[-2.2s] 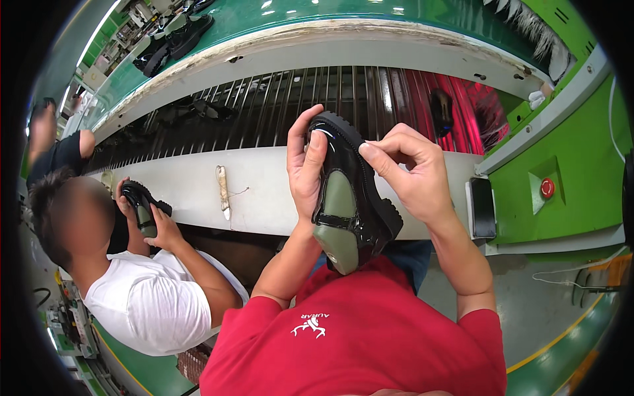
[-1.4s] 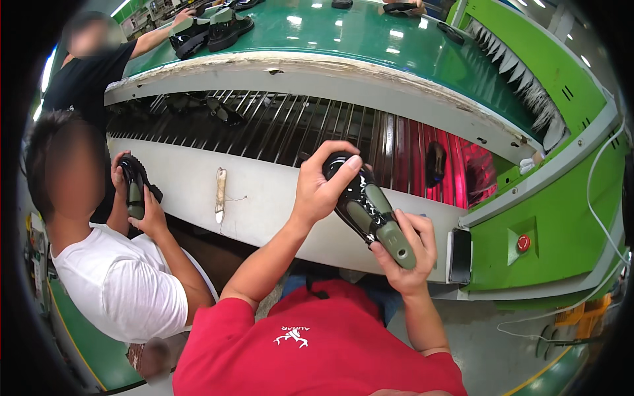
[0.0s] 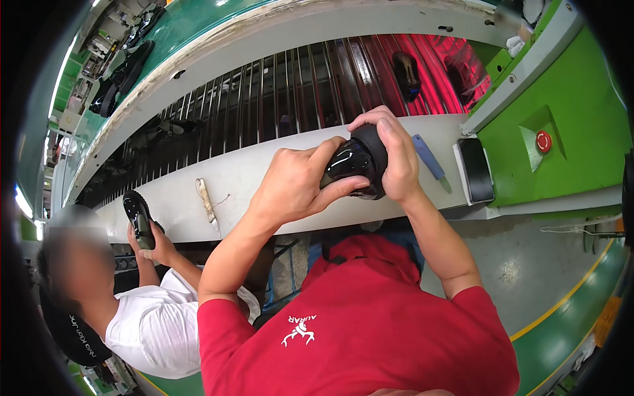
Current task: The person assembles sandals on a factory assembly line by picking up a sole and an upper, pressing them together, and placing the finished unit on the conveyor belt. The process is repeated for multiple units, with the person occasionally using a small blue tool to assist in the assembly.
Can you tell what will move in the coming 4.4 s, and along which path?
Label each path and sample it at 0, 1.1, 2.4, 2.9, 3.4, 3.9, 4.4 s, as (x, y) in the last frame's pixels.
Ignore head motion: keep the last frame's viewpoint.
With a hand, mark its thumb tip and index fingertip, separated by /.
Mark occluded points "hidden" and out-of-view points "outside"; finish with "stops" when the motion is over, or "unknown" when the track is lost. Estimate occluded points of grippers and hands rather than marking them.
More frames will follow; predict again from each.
black patent shoe with sole on green last: (357, 163) (363, 165) (329, 193) (333, 194) (344, 194) (357, 194) (313, 161)
left hand: (364, 187)/(341, 147) (375, 180)/(351, 142) (337, 221)/(320, 178) (339, 223)/(327, 182) (343, 217)/(339, 168) (353, 214)/(354, 174) (332, 188)/(306, 126)
right hand: (386, 124)/(357, 129) (376, 132)/(366, 129) (352, 208)/(341, 192) (354, 208)/(352, 182) (351, 212)/(361, 182) (360, 216)/(363, 185) (349, 227)/(359, 139)

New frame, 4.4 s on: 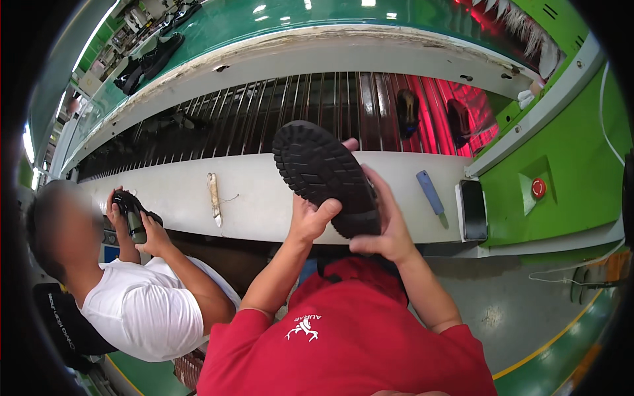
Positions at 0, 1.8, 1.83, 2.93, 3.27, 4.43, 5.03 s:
black patent shoe with sole on green last: (327, 178) (350, 186) (350, 186) (353, 192) (349, 192) (340, 195) (351, 194)
blue-handled knife: (432, 197) (432, 197) (432, 197) (432, 197) (432, 197) (409, 166) (428, 170)
left hand: (343, 206)/(326, 145) (346, 205)/(328, 168) (346, 205)/(328, 169) (343, 212)/(349, 158) (365, 228)/(385, 171) (379, 231)/(380, 177) (374, 228)/(383, 175)
right hand: (349, 245)/(371, 165) (354, 208)/(352, 194) (354, 209)/(353, 193) (356, 219)/(377, 166) (412, 193)/(432, 167) (421, 155)/(407, 145) (449, 152)/(425, 146)

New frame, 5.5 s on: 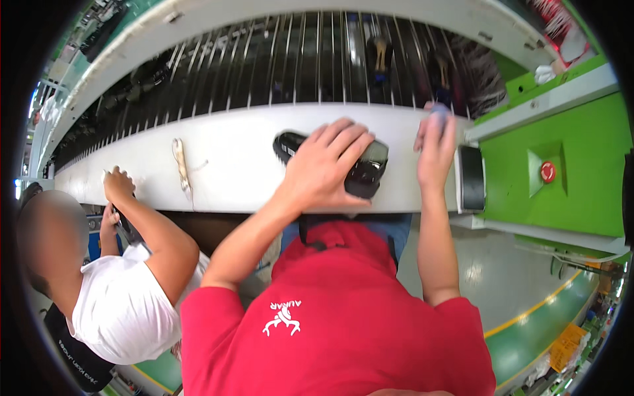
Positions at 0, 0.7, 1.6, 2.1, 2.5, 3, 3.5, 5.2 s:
black patent shoe with sole on green last: (335, 160) (158, 49) outside stops
blue-handled knife: (437, 119) (408, 145) (416, 150) stops
black rubber sole: hidden hidden hidden (525, 4) outside stops
right hand: (429, 119)/(428, 110) (396, 147)/(405, 132) outside (523, 9)/(550, 24) outside (559, 38)/(568, 42) (561, 44)/(566, 47) (355, 187)/(372, 161)

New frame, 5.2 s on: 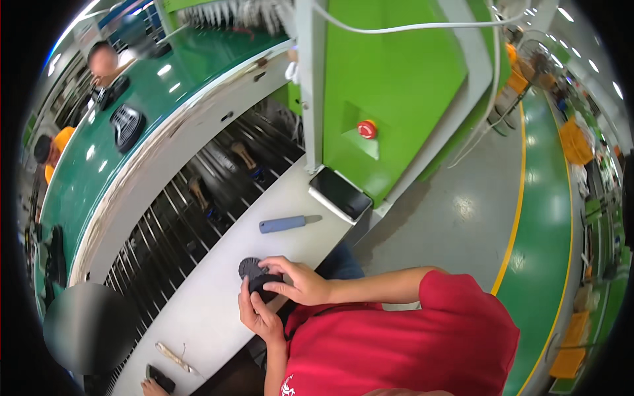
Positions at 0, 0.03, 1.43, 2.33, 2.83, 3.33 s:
black rubber sole: (260, 277) (260, 277) (227, 273) (231, 270) (234, 260) (263, 295)
black patent upper on green last: (245, 158) (245, 158) (241, 162) (247, 188) (283, 211) (275, 239)
left hand: (250, 293)/(243, 277) (248, 291)/(241, 275) (193, 249)/(196, 247) (196, 249)/(197, 248) (210, 238)/(200, 233) (285, 293)/(274, 289)
right hand: (268, 288)/(261, 263) (266, 286)/(260, 261) (236, 188)/(240, 161) (243, 183)/(239, 180) (279, 235)/(282, 202) (282, 250)/(271, 226)

